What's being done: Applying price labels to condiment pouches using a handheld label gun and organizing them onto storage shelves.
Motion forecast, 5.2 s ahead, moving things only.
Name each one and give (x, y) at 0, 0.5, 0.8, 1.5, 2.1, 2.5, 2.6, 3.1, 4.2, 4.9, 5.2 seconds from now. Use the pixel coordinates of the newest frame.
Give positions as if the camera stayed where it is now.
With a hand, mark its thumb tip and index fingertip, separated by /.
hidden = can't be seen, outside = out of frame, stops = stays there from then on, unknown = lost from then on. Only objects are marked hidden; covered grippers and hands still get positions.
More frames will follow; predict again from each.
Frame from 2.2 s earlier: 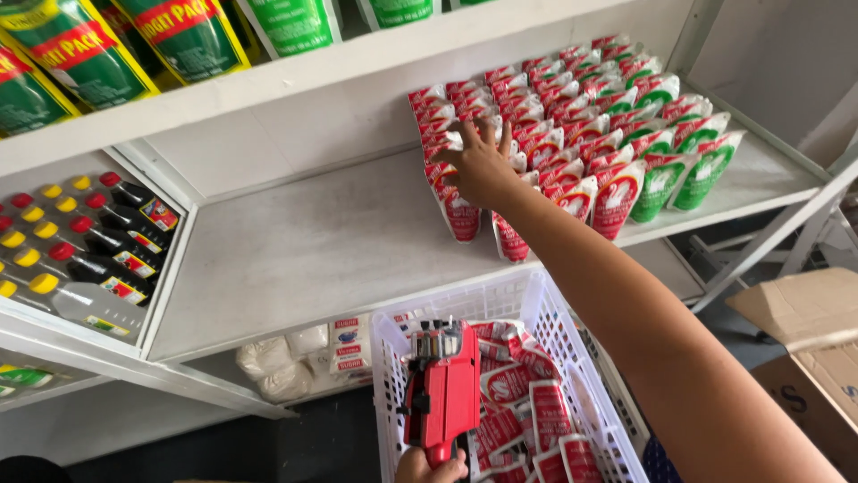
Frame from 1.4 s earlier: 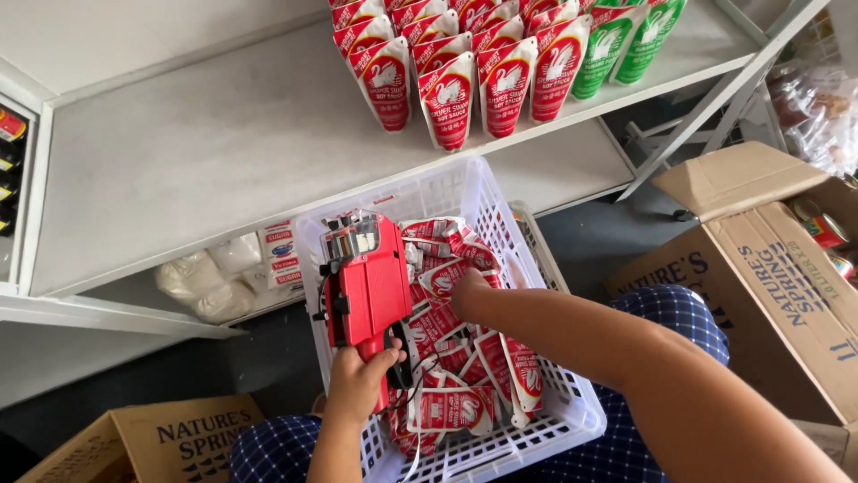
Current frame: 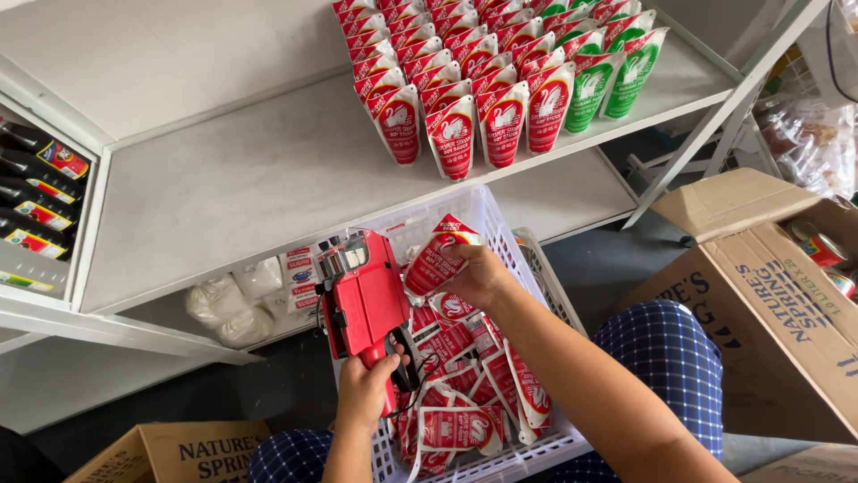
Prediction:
red price label gun: (366, 301) (374, 301) (379, 300) (385, 300) (397, 305) (407, 312) (408, 313) (336, 305) (348, 303) stops
red soy sauce pouch: (438, 258) (453, 266) (441, 251) (440, 248) (444, 242) (445, 231) (449, 228) (457, 228) (440, 280) (430, 299) (438, 285)
left hand: (395, 357)/(395, 339) (397, 362)/(402, 344) (401, 365)/(408, 346) (403, 368)/(414, 345) (408, 375)/(422, 356) (407, 385)/(423, 365) (406, 386)/(421, 366) (362, 365)/(376, 343) (373, 366)/(387, 344) stops
right hand: (447, 249)/(442, 234) (470, 247)/(454, 251) (466, 241)/(438, 245) (457, 245)/(422, 244) (458, 246)/(426, 246) (471, 229)/(441, 230) (483, 220)/(450, 216) (502, 217)/(473, 214) (439, 251)/(434, 250) (419, 276)/(414, 273) (428, 273)/(429, 262)

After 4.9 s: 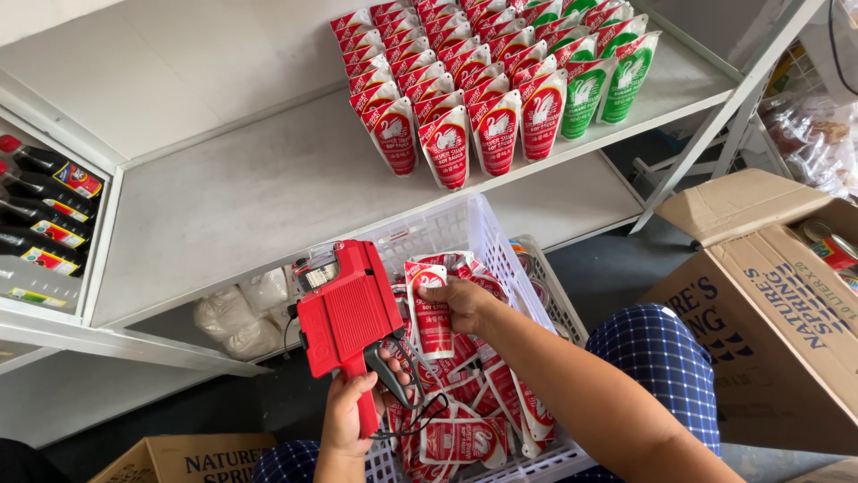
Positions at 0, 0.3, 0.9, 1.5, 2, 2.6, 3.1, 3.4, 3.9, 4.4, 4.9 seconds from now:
red price label gun: (347, 313) (349, 313) (355, 310) (359, 317) (357, 316) (347, 314) (347, 312) (344, 315) (343, 311) (374, 314) (384, 317)
red soy sauce pouch: (430, 309) (438, 295) (405, 206) (400, 156) stops
red soy sauce pouch: (453, 308) (453, 308) (453, 308) (453, 308) (453, 308) (453, 308) (453, 308) (433, 307) (412, 262) (426, 266) (428, 266)
left hand: (372, 374)/(385, 352) (374, 374)/(387, 354) (379, 370)/(390, 348) (380, 379)/(392, 356) (378, 376)/(390, 354) (370, 374)/(384, 353) (372, 374)/(385, 351) (368, 377)/(381, 353) (369, 377)/(381, 350) (394, 389)/(404, 360) (405, 386)/(409, 361)
right hand: (420, 285)/(415, 282) (428, 282)/(430, 272) (391, 193)/(393, 177) (395, 127)/(393, 129) (394, 131)/(392, 130) (452, 290)/(448, 283) (451, 313)/(446, 304) (448, 310)/(444, 303) (439, 251)/(437, 243) (451, 252)/(425, 256) (445, 253)/(417, 256)

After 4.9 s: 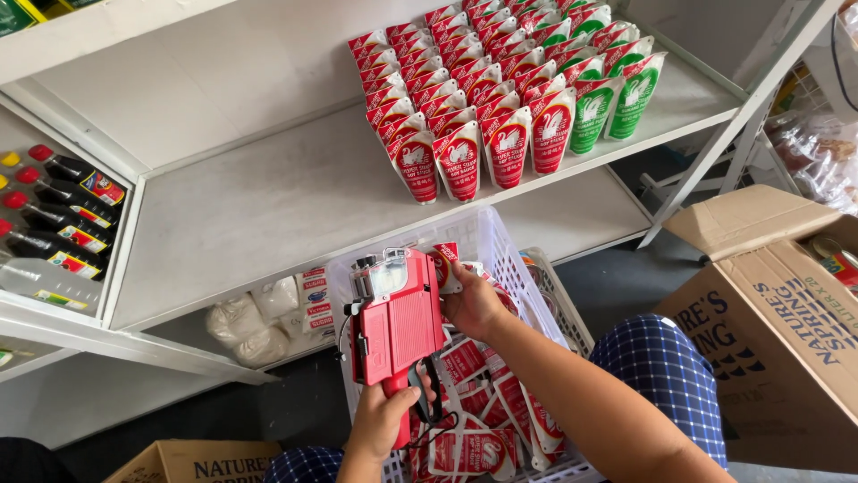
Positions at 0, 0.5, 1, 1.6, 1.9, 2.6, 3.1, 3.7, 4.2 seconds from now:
red price label gun: (395, 322) (390, 319) (403, 323) (416, 335) (415, 335) (456, 366) (465, 364) stops
red soy sauce pouch: (444, 268) (443, 270) (450, 269) (464, 237) (474, 232) (463, 262) (449, 335) (405, 343) (413, 351)
left hand: (415, 389)/(419, 365) (410, 385)/(410, 353) (418, 391)/(420, 361) (421, 401)/(429, 381) (421, 396)/(418, 397) (455, 399)/(435, 400) (430, 332)/(419, 323) (411, 330)/(408, 324) (413, 331)/(409, 326)
right hand: (455, 260)/(427, 264) (453, 261)/(424, 265) (454, 263)/(428, 264) (491, 230)/(463, 227) (501, 222)/(479, 220) (476, 232)/(454, 239) (421, 299)/(418, 315) (428, 362)/(421, 339) (428, 361)/(427, 341)

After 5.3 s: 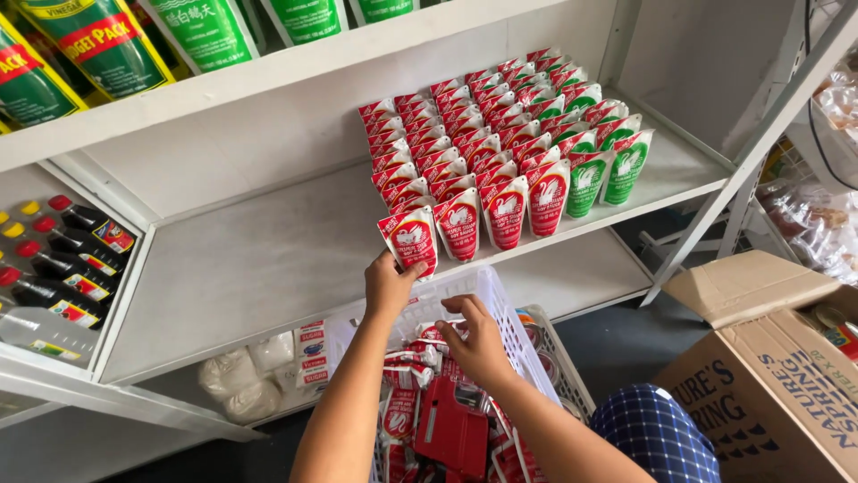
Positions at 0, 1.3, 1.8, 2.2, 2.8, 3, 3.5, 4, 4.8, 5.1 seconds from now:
left hand: (425, 262)/(410, 256) (426, 278)/(419, 266) (431, 258)/(421, 252) (433, 263)/(416, 252) (433, 268)/(418, 251) (432, 266)/(418, 250) (410, 261)/(413, 234) (399, 255)/(406, 231) (369, 295)/(366, 284) (452, 419)/(430, 409)

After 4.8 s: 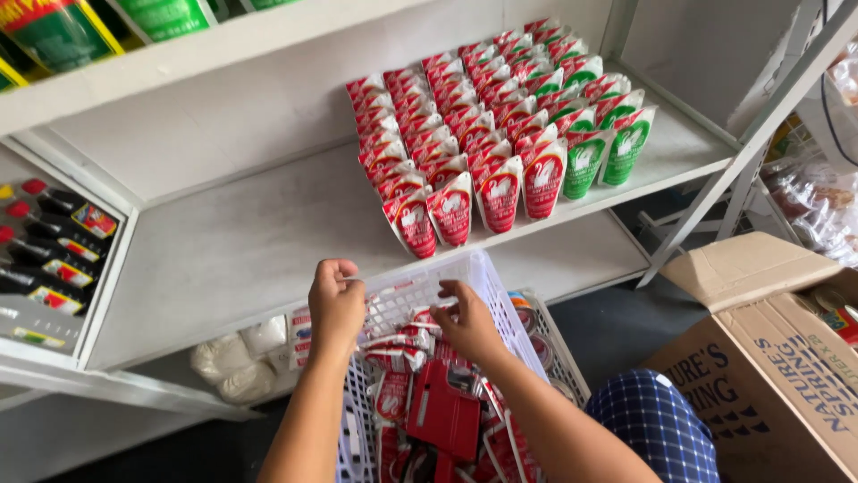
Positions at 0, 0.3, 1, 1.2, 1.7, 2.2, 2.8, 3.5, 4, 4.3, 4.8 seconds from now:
red price label gun: (445, 407) (445, 407) (438, 392) (430, 390) (359, 349) (302, 372) outside (273, 397) (355, 355) (340, 365) (313, 379)
red soy sauce pouch: hidden hidden hidden hidden (442, 403) (442, 403) (442, 403) (442, 403) (442, 403) (442, 410) (412, 348)
left hand: (355, 279)/(351, 267) (442, 402)/(420, 392) (438, 442)/(413, 428) (424, 431)/(409, 424) (376, 424)/(385, 393) (362, 420)/(356, 376) outside/(261, 426) (350, 476)/(345, 423) (389, 430)/(388, 395) (382, 431)/(379, 397) (370, 434)/(362, 394)
right hand: (432, 309)/(441, 283) (433, 296)/(443, 275) (429, 298)/(437, 278) (430, 299)/(439, 281) (433, 302)/(440, 280) (400, 366)/(390, 352) outside (411, 414)/(411, 400) (429, 419)/(421, 394) (432, 419)/(427, 410) (413, 314)/(401, 323)

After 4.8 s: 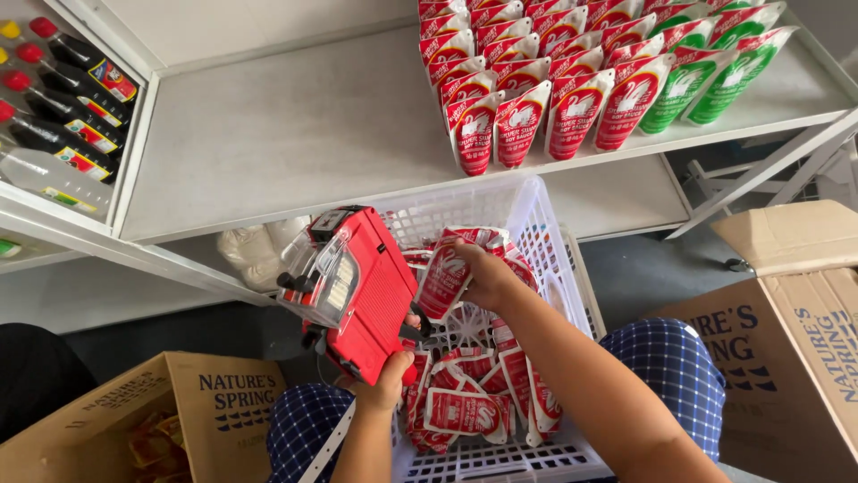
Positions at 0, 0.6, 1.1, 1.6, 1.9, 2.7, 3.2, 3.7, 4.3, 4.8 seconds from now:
red price label gun: (359, 295) (407, 287) (420, 291) (425, 292) (424, 290) (452, 304) (468, 349) (478, 345) stops
red soy sauce pouch: (445, 276) (464, 226) (473, 225) (475, 223) (475, 222) (504, 200) (464, 242) (461, 283) (447, 239) (440, 209)
left hand: (405, 354)/(400, 315) (435, 350)/(440, 325) (445, 349)/(449, 334) (448, 353)/(454, 328) (445, 351)/(454, 330) (456, 370)/(456, 355) (471, 407)/(441, 382) (468, 276)/(452, 272) (445, 225)/(443, 221) (437, 217)/(434, 215)
right hand: (455, 243)/(439, 250) (493, 222)/(446, 218) (501, 224)/(460, 218) (501, 227)/(455, 225) (501, 226)/(458, 225) (553, 197)/(519, 181) (513, 214)/(492, 217) (474, 231)/(459, 241) (456, 277)/(449, 255) (435, 237)/(445, 220)

